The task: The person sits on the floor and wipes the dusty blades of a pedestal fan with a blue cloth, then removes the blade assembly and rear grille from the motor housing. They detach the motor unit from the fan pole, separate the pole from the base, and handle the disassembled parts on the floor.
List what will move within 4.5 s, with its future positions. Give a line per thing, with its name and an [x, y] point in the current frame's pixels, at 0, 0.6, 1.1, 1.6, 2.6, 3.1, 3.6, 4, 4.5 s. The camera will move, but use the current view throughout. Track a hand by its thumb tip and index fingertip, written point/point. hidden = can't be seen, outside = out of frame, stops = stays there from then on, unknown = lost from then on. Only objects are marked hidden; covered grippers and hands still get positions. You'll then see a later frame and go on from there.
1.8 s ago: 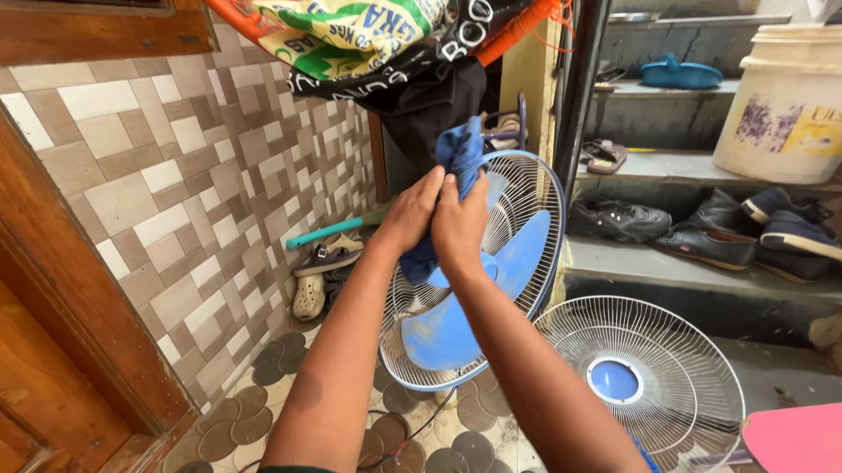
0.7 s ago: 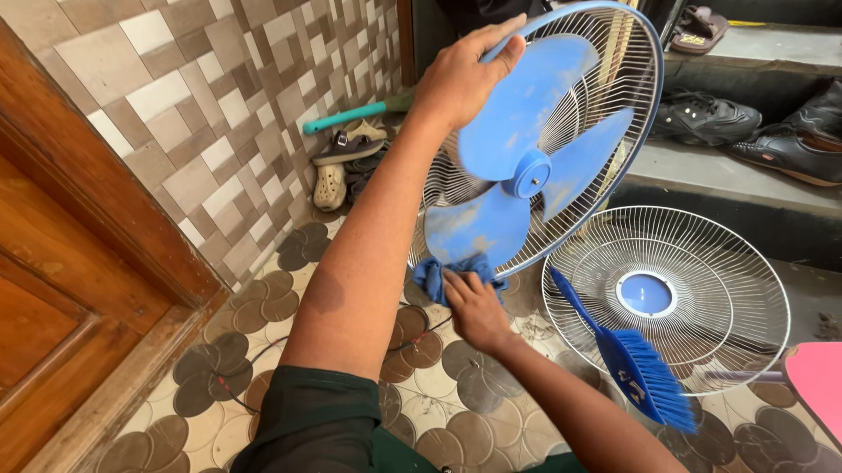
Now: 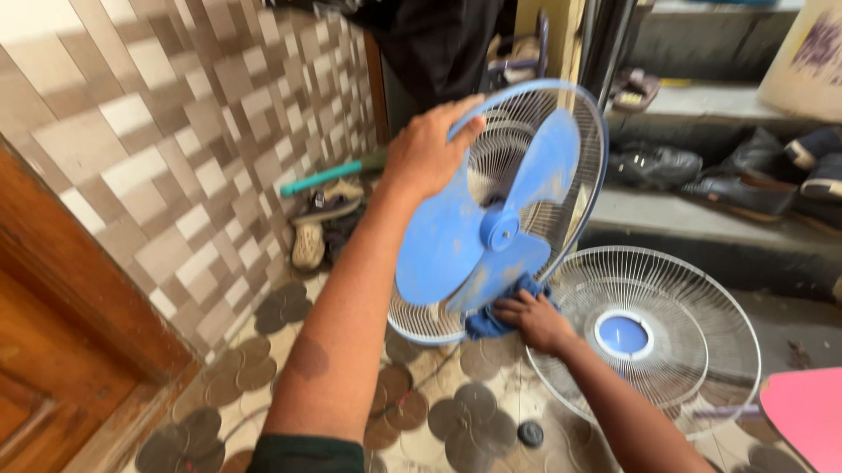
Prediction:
blue cloth: [503, 310] [550, 109] [532, 136] [478, 165] [533, 148] [511, 150] [500, 170] [460, 250] [625, 195]
pedestal fan with blue blades and wire rear grille: [496, 223] [507, 220] [485, 225] [489, 221] [515, 220] [520, 221] [527, 225] [524, 228] [522, 237]
left hand: [483, 119]/[479, 96] [488, 99]/[494, 88] [471, 162]/[451, 91] [467, 152]/[456, 91] [461, 149]/[488, 95] [453, 149]/[499, 93] [458, 148]/[506, 97] [460, 148]/[502, 100] [450, 160]/[498, 107]
right hand: [525, 327]/[494, 310] [559, 102]/[577, 76] [549, 109]/[564, 91] [495, 141]/[502, 123] [535, 139]/[547, 108] [505, 162]/[509, 130] [492, 195]/[507, 164] [477, 277]/[454, 254] [596, 222]/[611, 199]

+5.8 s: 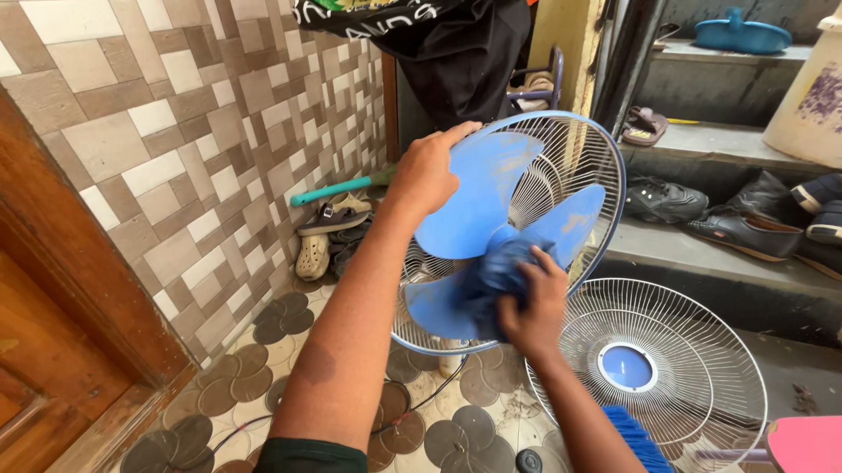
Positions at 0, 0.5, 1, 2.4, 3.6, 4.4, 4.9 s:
blue cloth: [500, 280] [498, 315] [461, 319] [537, 294] [526, 259] [501, 317] [501, 313]
pedestal fan with blue blades and wire rear grille: [503, 240] [496, 239] [486, 232] [503, 238] [488, 235] stops
left hand: [442, 169]/[476, 123] [445, 169]/[471, 119] [430, 160]/[453, 115] [447, 173]/[474, 123] [420, 172]/[450, 120] [409, 172]/[440, 118] [420, 172]/[446, 120]
right hand: [512, 297]/[523, 268] [505, 325]/[521, 302] [477, 357]/[442, 337] [555, 292]/[566, 273] [512, 268]/[505, 237] [501, 289]/[504, 253] [499, 290]/[496, 255]

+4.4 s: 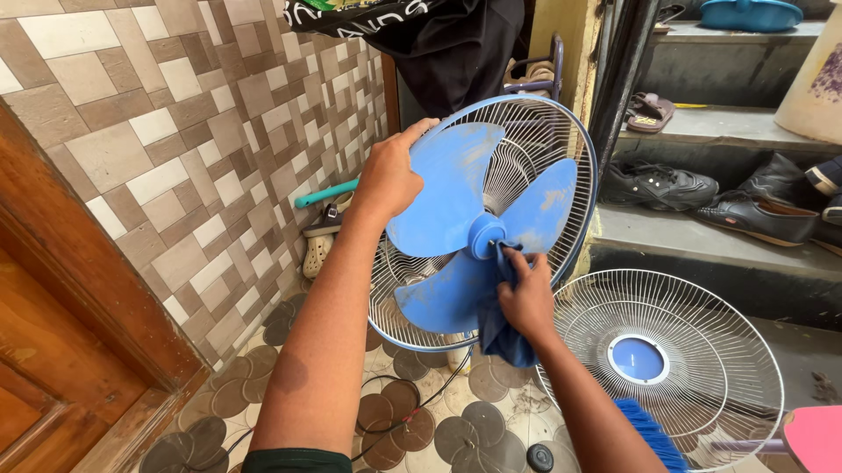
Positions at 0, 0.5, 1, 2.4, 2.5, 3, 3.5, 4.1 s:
blue cloth: [505, 315] [505, 311] [497, 318] [526, 316] [529, 318] [507, 315] [511, 322] [505, 335]
left hand: [406, 173]/[435, 117] [417, 173]/[442, 119] [420, 174]/[441, 121] [428, 174]/[441, 118] [425, 172]/[442, 118] [428, 171]/[446, 117] [432, 171]/[452, 117] [427, 173]/[454, 116]
right hand: [505, 287]/[507, 251] [503, 288]/[499, 252] [496, 286]/[493, 249] [520, 235]/[522, 231] [520, 231]/[518, 231] [506, 233]/[515, 229] [509, 238]/[518, 233] [505, 260]/[510, 252]

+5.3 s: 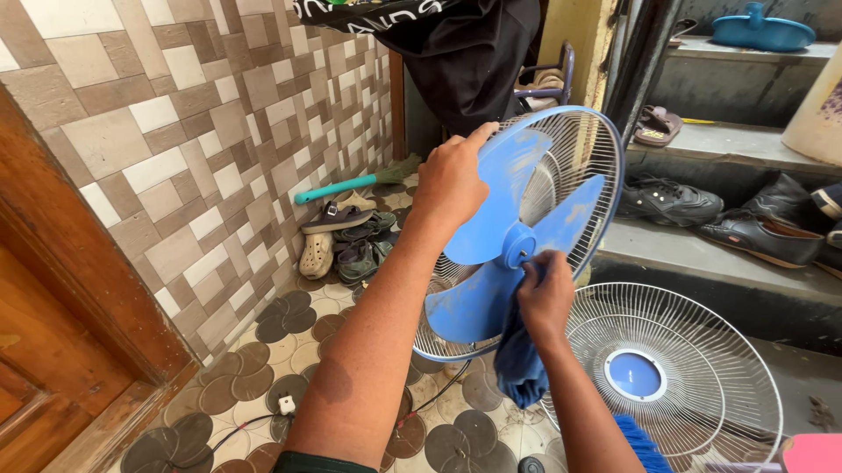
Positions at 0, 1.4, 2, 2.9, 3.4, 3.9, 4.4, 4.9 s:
blue cloth: [521, 348] [514, 357] [503, 349] [529, 333] [588, 325] [553, 382] stops
pedestal fan with blue blades and wire rear grille: [516, 242] [517, 242] [518, 244] [527, 250] [532, 259] [557, 269] [539, 264] [505, 251]
left hand: [467, 175]/[493, 122] [463, 170]/[495, 121] [473, 177]/[504, 123] [469, 181]/[510, 128] [471, 192]/[519, 138] [528, 198]/[569, 147] [560, 185]/[538, 141] [521, 162]/[489, 136]
right hand: [529, 265]/[541, 260] [532, 271]/[544, 259] [527, 259]/[539, 256] [578, 267]/[579, 262] [589, 271]/[591, 272] [464, 284]/[528, 235] [464, 219]/[536, 180] [551, 175]/[558, 152]

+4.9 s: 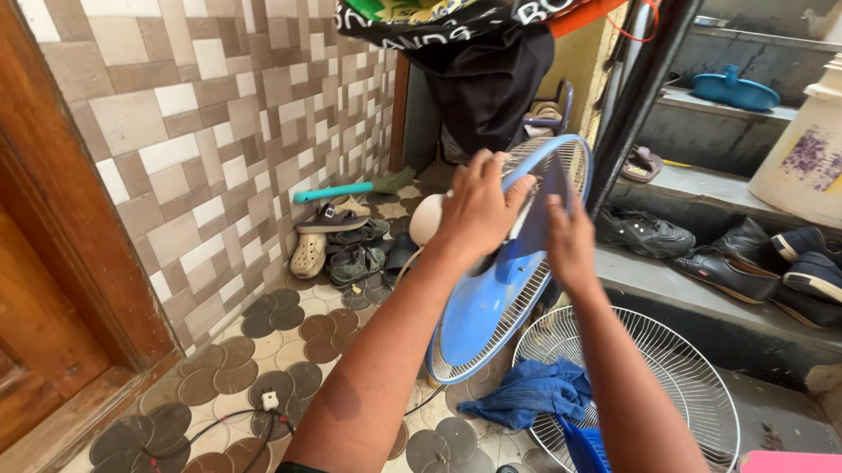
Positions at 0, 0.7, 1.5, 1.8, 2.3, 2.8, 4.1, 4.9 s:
pedestal fan with blue blades and wire rear grille: [507, 260] [518, 261] [517, 249] [514, 250] [503, 248] [495, 245] [518, 252] [584, 275]
left hand: [529, 181]/[501, 156] [575, 198]/[547, 171] [546, 179]/[523, 149] [541, 181]/[521, 148] [535, 171]/[510, 143] [500, 163]/[484, 139] [486, 171]/[493, 156] [609, 198]/[591, 180]
right hand: [553, 195]/[558, 177] [579, 287]/[587, 257] [576, 244]/[578, 223] [580, 247]/[582, 224] [495, 279]/[507, 247] [486, 266]/[523, 231] [496, 266]/[525, 237] [550, 278]/[589, 272]

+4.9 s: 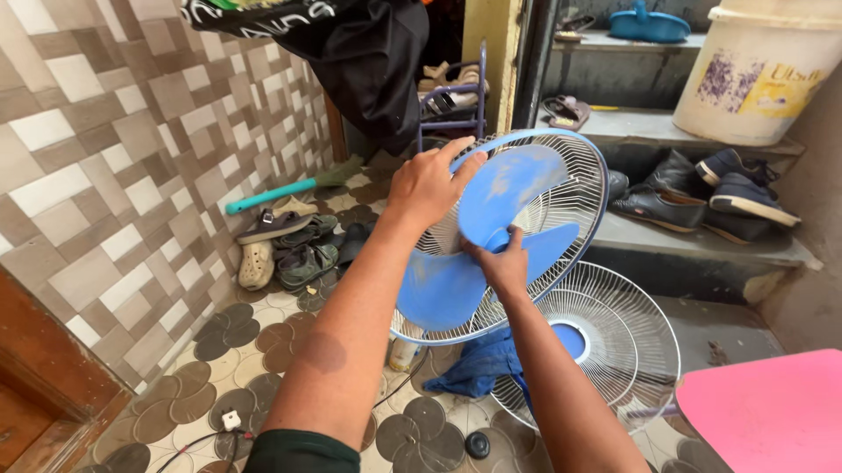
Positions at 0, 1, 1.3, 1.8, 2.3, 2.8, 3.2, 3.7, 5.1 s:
pedestal fan with blue blades and wire rear grille: [489, 238] [482, 235] [469, 237] [438, 238] [418, 233] [403, 236] [420, 236] [420, 236] [417, 243]
left hand: [481, 157]/[468, 140] [554, 152]/[540, 113] [525, 129]/[507, 127] [472, 120]/[459, 116] [454, 127]/[428, 103] [421, 120]/[404, 106] [407, 134]/[416, 83] [436, 142]/[484, 108] [428, 177]/[463, 117]
right hand: [466, 245]/[507, 230] [450, 253]/[484, 220] [443, 269]/[473, 222] [427, 275]/[402, 245] [409, 270]/[433, 210] [396, 260]/[408, 213] [403, 240]/[393, 202] [411, 269]/[403, 205] [392, 243]/[400, 217]

